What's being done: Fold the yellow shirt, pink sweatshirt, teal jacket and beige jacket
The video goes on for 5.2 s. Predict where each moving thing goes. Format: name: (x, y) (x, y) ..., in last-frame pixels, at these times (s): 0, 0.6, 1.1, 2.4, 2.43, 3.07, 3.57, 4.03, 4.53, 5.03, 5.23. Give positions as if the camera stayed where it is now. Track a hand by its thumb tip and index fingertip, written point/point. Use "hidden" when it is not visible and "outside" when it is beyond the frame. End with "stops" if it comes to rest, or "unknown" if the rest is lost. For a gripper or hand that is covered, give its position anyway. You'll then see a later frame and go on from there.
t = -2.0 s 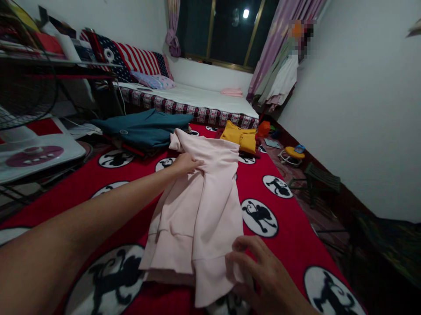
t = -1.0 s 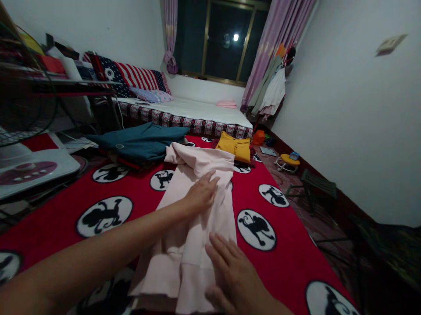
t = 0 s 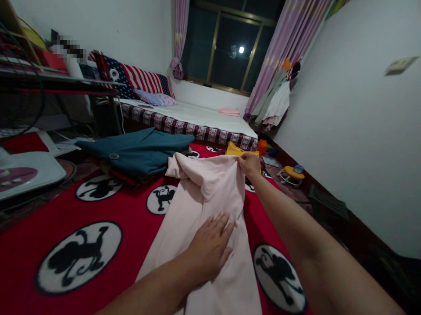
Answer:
pink sweatshirt: (207, 217) (201, 224) (207, 239) (210, 238) (210, 238) (210, 235) (206, 235) (198, 227) (198, 225) (210, 227) (209, 235)
left hand: (233, 250)/(236, 224) (232, 250)/(233, 222) (223, 222)/(229, 208) (226, 209)/(225, 192) (227, 209)/(225, 192) (232, 213)/(225, 194) (201, 192)/(209, 183) (175, 175)/(170, 169) (170, 144)/(167, 143) (248, 261)/(246, 256) (217, 242)/(230, 232)
right hand: (239, 159)/(239, 160) (237, 183)/(234, 176) (241, 218)/(239, 213) (251, 220)/(251, 222) (251, 221)/(251, 222) (244, 196)/(243, 199) (211, 201)/(214, 189) (210, 203)/(214, 190) (219, 198)/(221, 190) (264, 199)/(246, 187) (261, 197)/(243, 187)

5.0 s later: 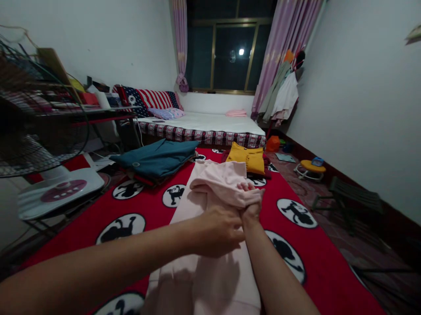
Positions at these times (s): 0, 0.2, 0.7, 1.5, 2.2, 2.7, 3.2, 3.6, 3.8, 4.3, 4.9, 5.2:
pink sweatshirt: (212, 214) (211, 220) (211, 225) (205, 230) (213, 217) (211, 210) (210, 234) (208, 232) (206, 235) (203, 239) (206, 234) (205, 251)
left hand: (239, 235)/(239, 233) (216, 224)/(227, 215) (204, 213)/(218, 198) (195, 238)/(213, 237) (232, 229)/(233, 213) (232, 232)/(228, 230) (221, 219)/(224, 209) (204, 230)/(217, 228) (192, 266)/(209, 257) (168, 249)/(181, 258) (169, 244)/(186, 252) unknown
right hand: (261, 189)/(246, 180) (258, 187)/(243, 181) (227, 201)/(228, 190) (234, 238)/(230, 224) (240, 182)/(243, 175) (226, 165)/(229, 164) (225, 186)/(219, 171) (238, 231)/(222, 227) (238, 270)/(222, 251) (243, 290)/(216, 268) (236, 258)/(225, 246) (239, 296)/(224, 294)

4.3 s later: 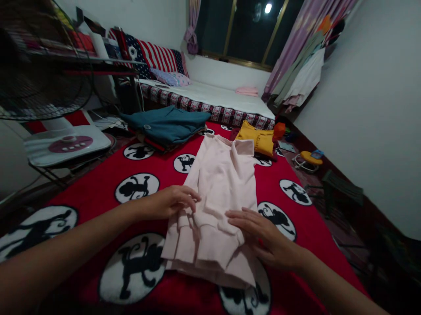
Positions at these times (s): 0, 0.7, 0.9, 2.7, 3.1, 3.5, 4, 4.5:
pink sweatshirt: (217, 199) (222, 195) (221, 208) (220, 189) (220, 186) (221, 187) (222, 188) (220, 193)
left hand: (185, 204)/(196, 211) (187, 199)/(204, 206) unknown
right hand: (249, 239)/(229, 222) (248, 216)/(237, 207) (250, 241)/(236, 239) (245, 151)/(246, 153) (241, 150)/(240, 149) (248, 143)/(249, 145) (252, 145)/(252, 148) (235, 161)/(234, 154)

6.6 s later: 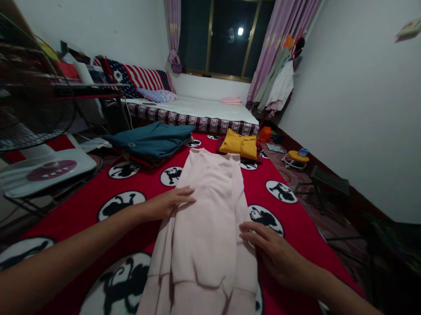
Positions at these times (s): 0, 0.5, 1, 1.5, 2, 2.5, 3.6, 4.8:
pink sweatshirt: (207, 217) (208, 220) (216, 171) (212, 187) (213, 181) (212, 184) (211, 183) (213, 194)
left hand: (182, 205)/(198, 201) (167, 246)/(186, 251) unknown
right hand: (261, 250)/(240, 237) (231, 255)/(219, 243) (241, 171)/(241, 168) (238, 191)/(237, 185) (235, 171)/(235, 162) (216, 167)/(219, 159) (231, 169)/(242, 166) (260, 197)/(252, 191)

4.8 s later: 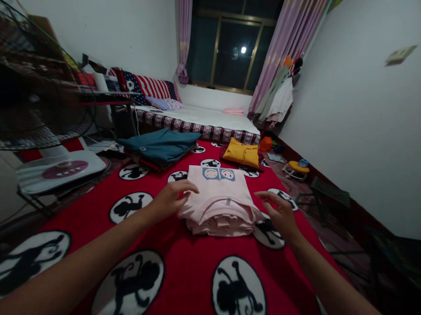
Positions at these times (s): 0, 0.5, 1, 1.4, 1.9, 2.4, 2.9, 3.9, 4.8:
pink sweatshirt: (218, 198) (219, 195) (222, 199) (220, 195) (229, 203) (226, 205) (230, 202) (231, 202) (234, 193)
left hand: (190, 197)/(200, 196) (210, 222)/(217, 214) (206, 170)/(210, 164) (203, 175)/(198, 172) (211, 246)/(215, 241) (203, 187)/(199, 178) (225, 200)/(226, 186) (202, 207)/(201, 197) (234, 208)/(241, 200)
right hand: (263, 203)/(255, 197) (237, 218)/(232, 212) (196, 224)/(192, 203) (216, 215)/(209, 211) (270, 194)/(263, 188) (248, 192)/(254, 180) (232, 189)/(231, 178) (252, 206)/(259, 199) (241, 192)/(248, 184)

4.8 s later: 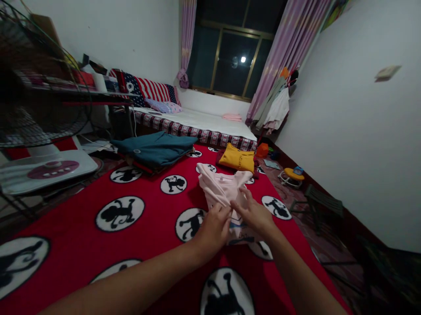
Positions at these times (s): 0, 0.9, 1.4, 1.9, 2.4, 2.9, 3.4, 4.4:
pink sweatshirt: (227, 199) (226, 196) (260, 127) (244, 142) (235, 151) (234, 152) (233, 152) (237, 153)
left hand: (226, 216)/(233, 207) (236, 243)/(246, 241) (210, 206)/(217, 204) (208, 208)/(216, 204) (209, 208)/(216, 204) (209, 208)/(216, 204) (210, 206)/(216, 203) (158, 146)/(156, 140)
right hand: (234, 199)/(242, 190) (229, 211)/(230, 208) (261, 140)/(263, 141) unknown

